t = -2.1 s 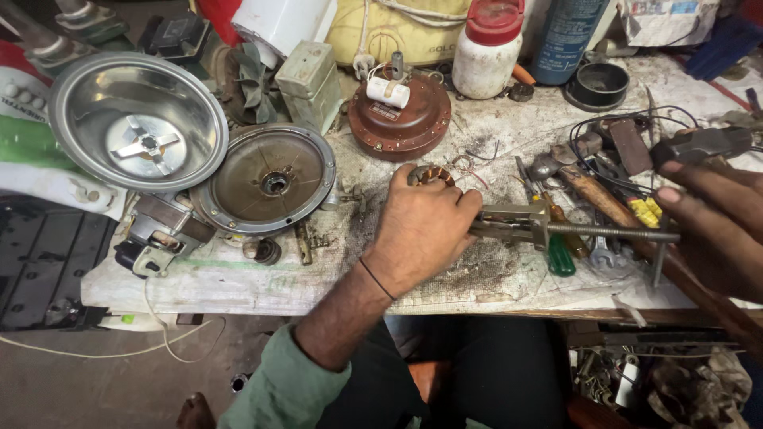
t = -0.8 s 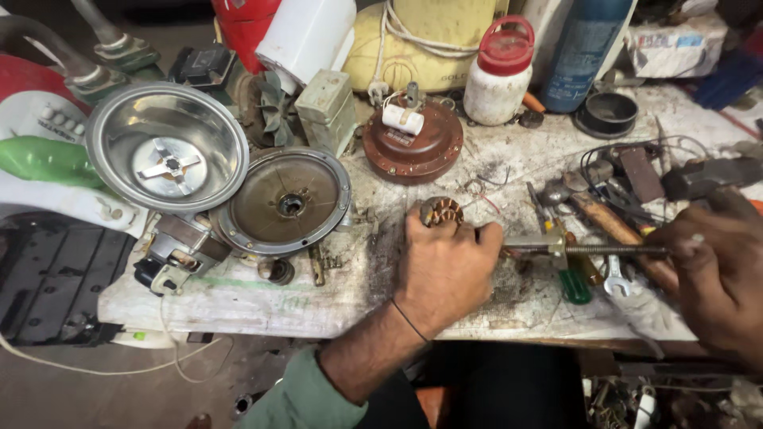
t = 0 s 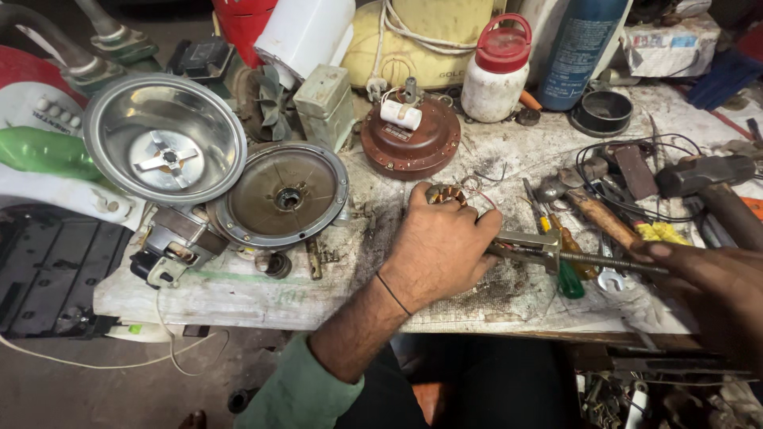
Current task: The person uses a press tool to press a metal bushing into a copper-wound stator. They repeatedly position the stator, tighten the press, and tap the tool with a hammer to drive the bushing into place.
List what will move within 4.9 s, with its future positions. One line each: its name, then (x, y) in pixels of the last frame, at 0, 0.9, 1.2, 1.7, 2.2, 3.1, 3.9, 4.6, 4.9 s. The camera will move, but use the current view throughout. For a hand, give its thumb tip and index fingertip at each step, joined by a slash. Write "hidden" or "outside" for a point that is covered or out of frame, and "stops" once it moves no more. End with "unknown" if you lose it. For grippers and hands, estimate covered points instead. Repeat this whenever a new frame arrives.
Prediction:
copper-wound stator: (444, 199) (433, 187) (439, 188) (438, 198) (448, 197) (448, 187) (447, 199) (442, 189) (433, 186)
metal screw press tool with T-handle: (557, 253) (536, 234) (547, 242) (547, 227) (568, 240) (561, 246) (568, 247) (544, 234) (535, 222)
left hand: (492, 264)/(480, 227) (479, 252)/(472, 210) (487, 250)/(477, 211) (486, 238)/(472, 219) (485, 239)/(488, 226) (494, 253)/(489, 218) (478, 240)/(484, 239) (487, 248)/(477, 206) (481, 242)/(471, 193)
right hand: (645, 288)/(650, 242) (648, 259)/(649, 230) (651, 240)/(658, 226) (662, 241)/(665, 254) (699, 258)/(654, 245) (662, 279)/(662, 230) (663, 247)/(670, 269) (652, 299)/(654, 270) (648, 278)/(648, 241)

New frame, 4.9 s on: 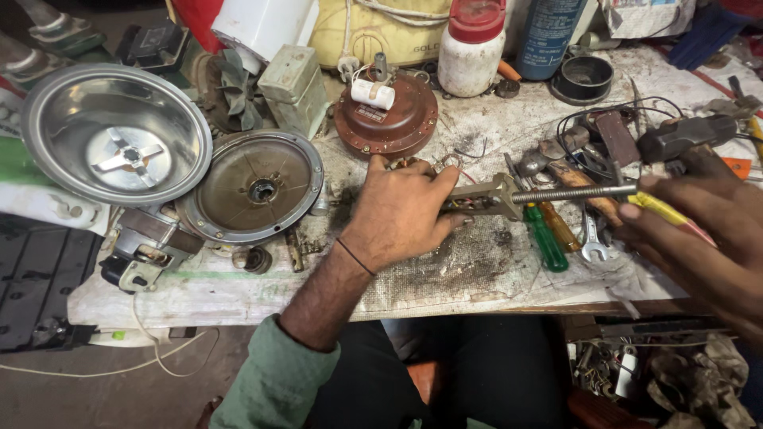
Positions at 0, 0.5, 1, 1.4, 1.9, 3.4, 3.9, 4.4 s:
copper-wound stator: (408, 168) (410, 165) (416, 164) (406, 185) (418, 180) (459, 240) (469, 222) (469, 223)
metal screw press tool with T-handle: (515, 198) (514, 206) (515, 225) (532, 206) (543, 211) hidden (528, 119) (532, 119)
left hand: (460, 223)/(448, 173) (456, 225)/(446, 176) (446, 222)/(449, 182) (452, 217)/(447, 206) (471, 231)/(455, 209) (471, 293)/(419, 179) (492, 256)/(431, 156) (503, 254)/(434, 157)
right hand: (630, 247)/(628, 210) (658, 234)/(616, 216) (626, 264)/(622, 239) (627, 194)/(620, 192) (646, 171)/(631, 184) unknown

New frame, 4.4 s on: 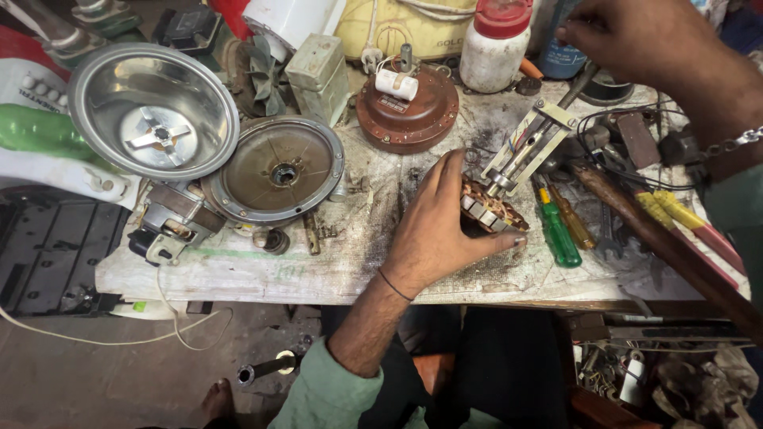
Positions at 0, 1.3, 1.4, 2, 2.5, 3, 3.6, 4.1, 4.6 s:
copper-wound stator: (488, 211) (478, 246) (475, 246) (406, 161) (409, 166) (416, 183) (413, 163) (416, 157) (429, 158)
metal screw press tool with T-handle: (554, 114) (520, 182) (524, 187) (503, 203) (509, 206) (534, 205) (518, 199) (518, 204) (534, 213)
left hand: (520, 243)/(456, 145) (487, 232)/(464, 186) (482, 236)/(461, 185) (451, 226)/(444, 174) (452, 219)/(442, 183) (457, 207)/(457, 192) (461, 217)/(444, 186) (462, 217)/(449, 179) (474, 217)/(459, 192)
right hand: (566, 37)/(576, 28) (647, 191)/(567, 117) (653, 195)/(592, 123) (617, 216)/(589, 203) (604, 224)/(598, 199) (632, 175)/(624, 203) (639, 245)/(605, 201) (632, 205)/(601, 219) (605, 234)/(601, 218)

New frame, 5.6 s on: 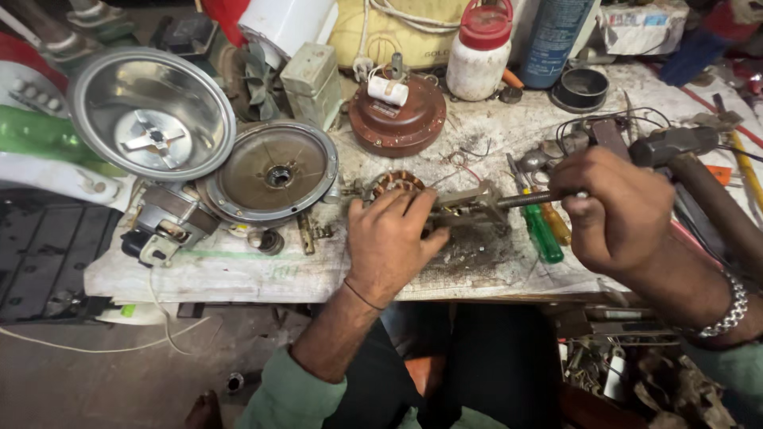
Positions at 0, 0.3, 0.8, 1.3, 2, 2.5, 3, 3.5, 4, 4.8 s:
copper-wound stator: (395, 188) (455, 259) (486, 238) (476, 228) (483, 216) (473, 227) (437, 239) (440, 231) (436, 230) (429, 230)
metal screw press tool with T-handle: (497, 204) (521, 189) (520, 157) (509, 142) (524, 129) (526, 140) (492, 149) (480, 140) (475, 142) (473, 141)
left hand: (448, 230)/(433, 195) (475, 243)/(461, 203) (494, 223)/(465, 183) (487, 206)/(464, 190) (468, 201)/(463, 186) (490, 195)/(469, 191) (451, 216)/(437, 197) (454, 204)/(439, 158) (445, 202)/(430, 157) (441, 203)/(426, 156)
right hand: (570, 180)/(560, 186) (542, 118)/(585, 148) (532, 53)/(566, 99) (519, 52)/(546, 65) (540, 34)/(568, 44) (545, 56)/(569, 65) (524, 80)/(534, 86) (505, 76)/(529, 75) (487, 83)/(514, 69) (493, 51)/(507, 66)

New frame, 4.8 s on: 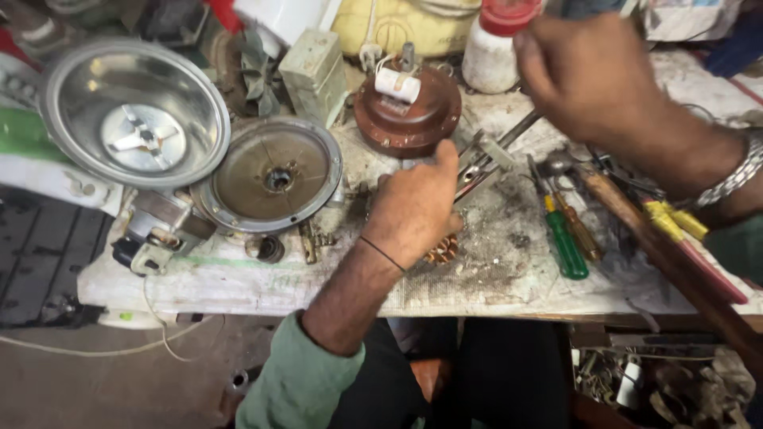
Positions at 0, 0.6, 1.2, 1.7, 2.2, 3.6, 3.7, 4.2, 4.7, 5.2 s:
copper-wound stator: (441, 248) (436, 255) (406, 210) (417, 212) (416, 199) (459, 263) (451, 263) (456, 267) (461, 271) (420, 194)
metal screw press tool with T-handle: (494, 151) (488, 159) (527, 182) (541, 188) (531, 191) (552, 199) (541, 196) (557, 197) (555, 199) (561, 211)
left hand: (455, 218)/(439, 166) (453, 226)/(434, 167) (456, 222)/(462, 198) (475, 214)/(479, 204) (455, 218)/(465, 197) (481, 239)/(474, 206) (477, 250)/(466, 197) (478, 252)/(472, 187) (481, 254)/(467, 192) (469, 235)/(475, 202)
right hand: (523, 48)/(537, 64) (540, 47)/(540, 93) (613, 106)/(611, 124) (622, 134)/(600, 163) (636, 141)/(619, 163) (612, 169)/(632, 147) (625, 150)/(633, 146) (659, 145)/(633, 167) (673, 152)/(639, 181) (675, 193)/(643, 206)

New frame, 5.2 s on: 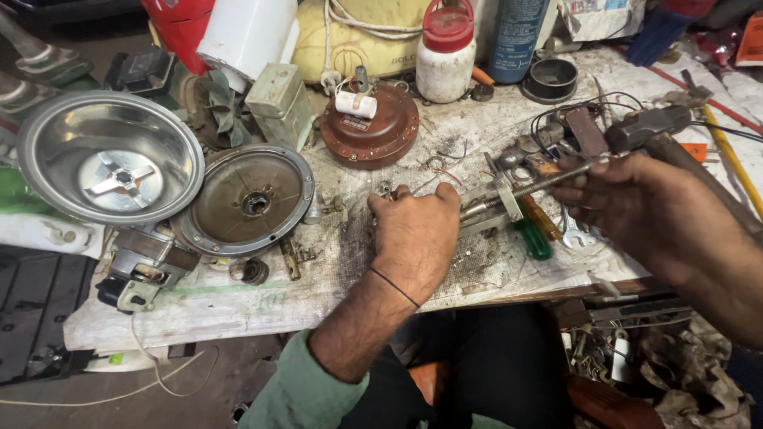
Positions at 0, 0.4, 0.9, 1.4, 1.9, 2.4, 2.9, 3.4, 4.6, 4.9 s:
copper-wound stator: (386, 198) (414, 263) (424, 262) (423, 264) (388, 197) (392, 191) (417, 266) (391, 203) (394, 210) (396, 207)
metal screw press tool with T-handle: (509, 195) (498, 200) (505, 199) (500, 201) (506, 210) (507, 220) (494, 201) (516, 221) (522, 228) (522, 234)
left hand: (435, 229)/(436, 199) (440, 250)/(426, 202) (441, 246)/(433, 197) (441, 250)/(431, 193) (439, 247)/(433, 205) (439, 257)/(436, 206) (435, 251)/(424, 200) (438, 227)/(437, 217) (438, 229)/(437, 224) (440, 231)/(439, 224)
right hand: (596, 166)/(575, 181) (594, 213)/(567, 174) (596, 208)/(584, 181) (587, 198)/(571, 184) (588, 209)/(579, 182) (593, 233)/(591, 202) (624, 176)/(624, 173) (601, 212)/(596, 204) (610, 211)/(615, 177) (610, 232)/(602, 217)

